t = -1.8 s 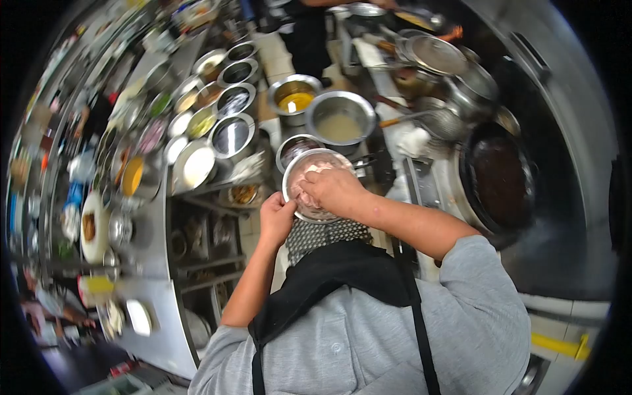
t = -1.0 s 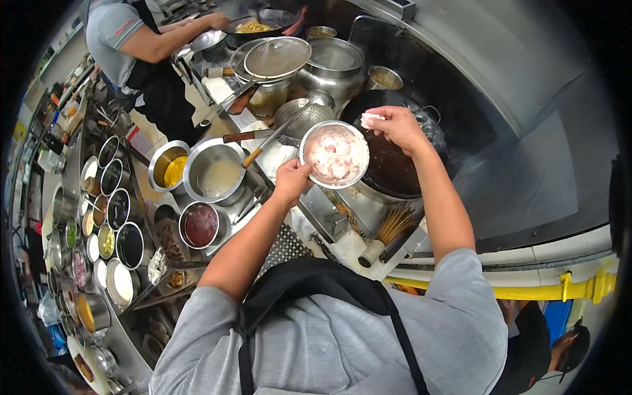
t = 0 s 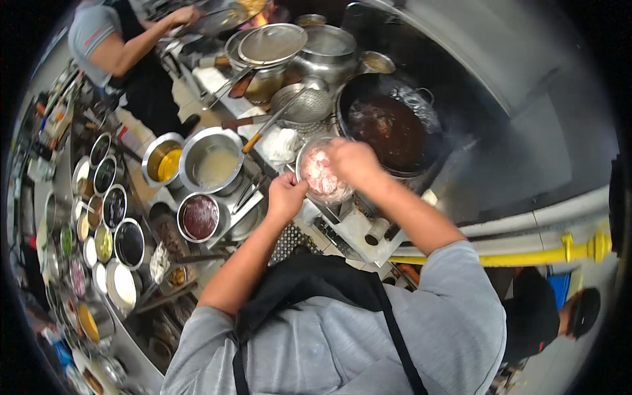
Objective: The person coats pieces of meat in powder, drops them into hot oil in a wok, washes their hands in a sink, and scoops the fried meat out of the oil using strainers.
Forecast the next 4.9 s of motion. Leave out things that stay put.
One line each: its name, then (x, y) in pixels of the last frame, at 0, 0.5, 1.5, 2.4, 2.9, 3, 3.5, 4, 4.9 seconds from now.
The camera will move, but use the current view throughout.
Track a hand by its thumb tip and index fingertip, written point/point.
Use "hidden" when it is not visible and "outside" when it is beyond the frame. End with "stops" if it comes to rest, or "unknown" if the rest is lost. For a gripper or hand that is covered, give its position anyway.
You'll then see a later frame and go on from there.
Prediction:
steel bowl with white batter: (325, 172) (333, 201) (327, 162) (338, 172) (323, 173) (331, 169) (337, 169) (320, 165) (326, 173)
battered meat pieces: (323, 174) (329, 207) (329, 164) (340, 174) (325, 176) (332, 174) (338, 172) (321, 167) (327, 175)
left hand: (305, 183)/(298, 191) (309, 207)/(303, 213) (304, 171)/(302, 178) (315, 179)/(311, 185) (300, 184)/(298, 190) (307, 180)/(305, 186) (315, 176)/(312, 183) (299, 176)/(297, 182) (305, 181)/(305, 187)
right hand: (335, 162)/(329, 150) (329, 201)/(333, 189) (385, 153)/(388, 147) (397, 130)/(405, 122) (381, 130)/(381, 131) (360, 166)/(355, 158) (388, 120)/(391, 110) (353, 124)/(354, 119) (373, 139)/(372, 136)

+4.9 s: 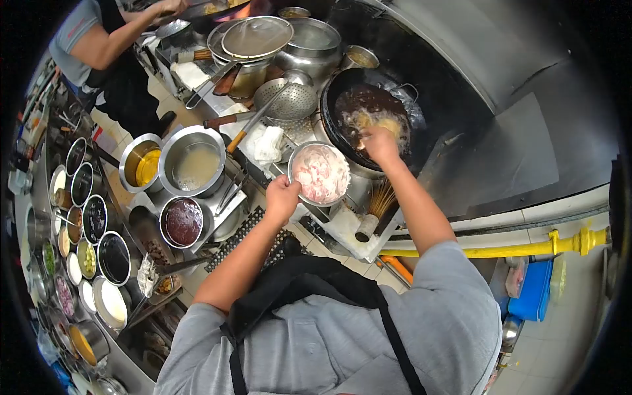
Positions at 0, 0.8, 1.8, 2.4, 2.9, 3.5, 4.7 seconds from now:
steel bowl with white batter: (319, 174) (315, 158) (345, 179) (335, 146) (298, 167) (332, 167) (361, 120)
battered meat pieces: (321, 176) (317, 162) (344, 189) (338, 153) (302, 174) (333, 176) (361, 127)
left hand: (298, 183)/(298, 189) (294, 171)/(293, 178) (319, 187)/(318, 191) (315, 152)/(314, 160) (279, 180)/(278, 184) (305, 176)/(304, 181) (345, 123)/(346, 126)
right hand: (365, 137)/(364, 134) (359, 102)/(361, 100) (361, 178)/(356, 171) (364, 127)/(366, 123) (350, 123)/(351, 122) (348, 158)/(341, 145) (398, 90)/(399, 84)

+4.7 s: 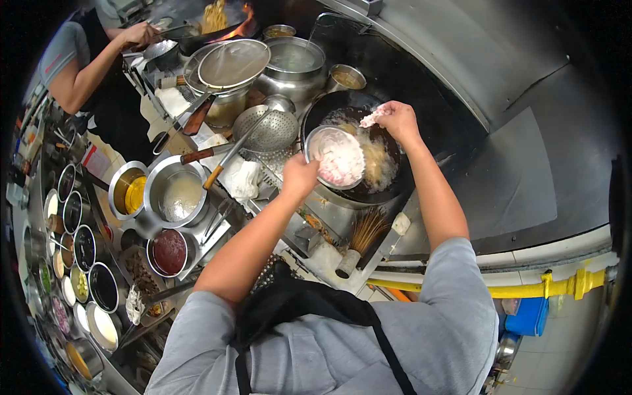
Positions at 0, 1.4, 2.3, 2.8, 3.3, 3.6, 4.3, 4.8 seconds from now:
steel bowl with white batter: (335, 157) (297, 224) (311, 239) (282, 226) (300, 213) (284, 206) (313, 191) (256, 254)
battered meat pieces: (339, 161) (308, 226) (313, 242) (358, 152) stops
left hand: (317, 162)/(319, 164) (276, 233)/(272, 239) (286, 240)/(279, 247) (265, 234)/(264, 238) (280, 219)/(277, 224) (266, 218)/(264, 222) (287, 200)/(284, 207) (245, 280)/(246, 281)
right hand: (377, 119)/(379, 113) (369, 168)/(371, 158) (326, 247)/(318, 234) (349, 172)/(352, 170) (322, 215)/(318, 206) (337, 154)/(337, 144) (325, 159)/(323, 152) (364, 98)/(365, 101)

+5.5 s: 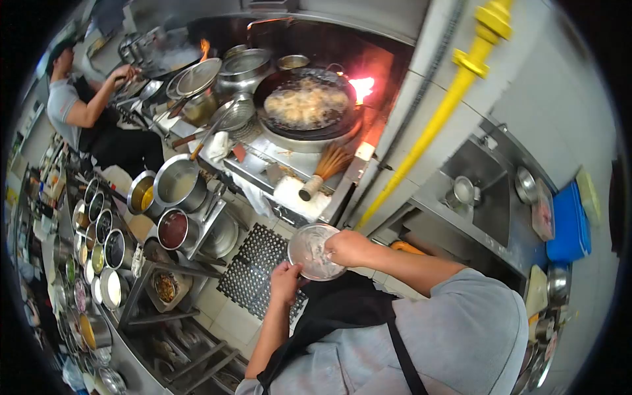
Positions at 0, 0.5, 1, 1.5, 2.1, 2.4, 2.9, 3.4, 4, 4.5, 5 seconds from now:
steel bowl with white batter: (318, 252) (423, 237) (468, 196) (466, 190) (466, 190) (466, 190) (466, 190) (466, 190) (466, 190) (466, 190) hidden
left hand: (298, 263)/(297, 269) (418, 239)/(415, 244) (403, 252)/(398, 252) (372, 280)/(366, 285) (384, 297)/(380, 297) (393, 293)/(389, 294) (386, 289)/(382, 294) (374, 295)/(369, 295) (365, 320)/(360, 316) (314, 362)/(311, 363) (299, 363)/(302, 367)
right hand: (335, 252)/(331, 249) (455, 230)/(456, 228) (473, 200)/(472, 203) (497, 142)/(496, 141) (480, 153)/(481, 153) (481, 152)/(483, 154) (486, 146)/(485, 145) (489, 146)/(487, 143) (479, 170)/(480, 169) (392, 227)/(387, 224) (229, 228)/(228, 225)

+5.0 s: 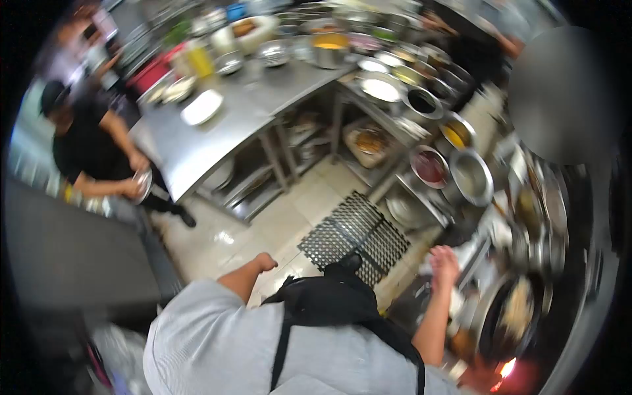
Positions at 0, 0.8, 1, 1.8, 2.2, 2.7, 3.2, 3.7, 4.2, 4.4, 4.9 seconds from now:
mesh skimmer with metal handle: (555, 210) (554, 205) (559, 212) (514, 336) (523, 317) (523, 334) (531, 350) (518, 325) (529, 331) (541, 332) (519, 334)
large mesh strainer with wooden handle: (552, 199) (552, 199) (552, 199) (552, 199) (552, 199) (552, 199) (552, 199) (564, 228) (552, 282) (545, 293) (552, 283)
battered meat pieces: (517, 308) (517, 308) (517, 308) (517, 308) (531, 293) (538, 291) (538, 291) (538, 291) (542, 313) (546, 303) (544, 294)
left hand: (276, 267)/(270, 267) (361, 201)/(354, 200) (430, 179)/(425, 181) (518, 185)/(515, 190) (513, 193)/(509, 196) (521, 187)/(515, 192) (539, 175)/(530, 189) (544, 218)/(542, 221) (533, 266)/(534, 261) (530, 275)/(532, 269) (535, 266)/(536, 262)
right hand: (444, 251)/(444, 247) (551, 193)/(549, 193) (552, 210)/(552, 207) (495, 328)/(496, 325) (501, 323)/(500, 322) (497, 333)/(496, 335) (497, 357)/(496, 358) (498, 332)/(497, 332) (502, 335)/(501, 335) (508, 336)/(508, 339) (496, 339)/(495, 339)

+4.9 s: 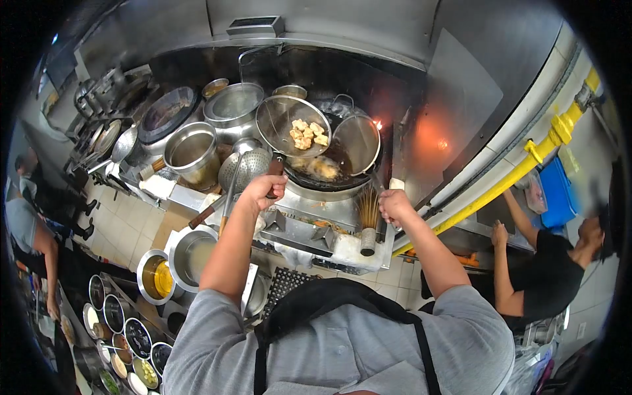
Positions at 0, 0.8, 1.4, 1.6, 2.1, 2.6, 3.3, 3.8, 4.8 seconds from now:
mesh skimmer with metal handle: (354, 144) (333, 136) (355, 119) (368, 116) (348, 101) (256, 45) (192, 135) stops
large mesh strainer with wooden handle: (293, 126) (282, 122) (316, 114) (321, 136) (315, 155) (310, 152) (310, 152) hidden hidden
battered meat pieces: (307, 134) (292, 133) (321, 154) (321, 154) (321, 154) (321, 154) (321, 154) hidden hidden
left hand: (286, 178)/(281, 177) (276, 174)/(268, 171) (279, 159)/(279, 148) (280, 160)/(280, 147) (265, 188)/(271, 168) (231, 256)/(212, 236) (233, 329)/(215, 323) outside outside
right hand: (380, 198)/(378, 197) (373, 195)/(371, 192) (385, 171)/(383, 170) (394, 176)/(391, 174) (370, 157)/(368, 155) (279, 84)/(281, 86) (185, 196)/(184, 200) (250, 325)/(249, 323) outside

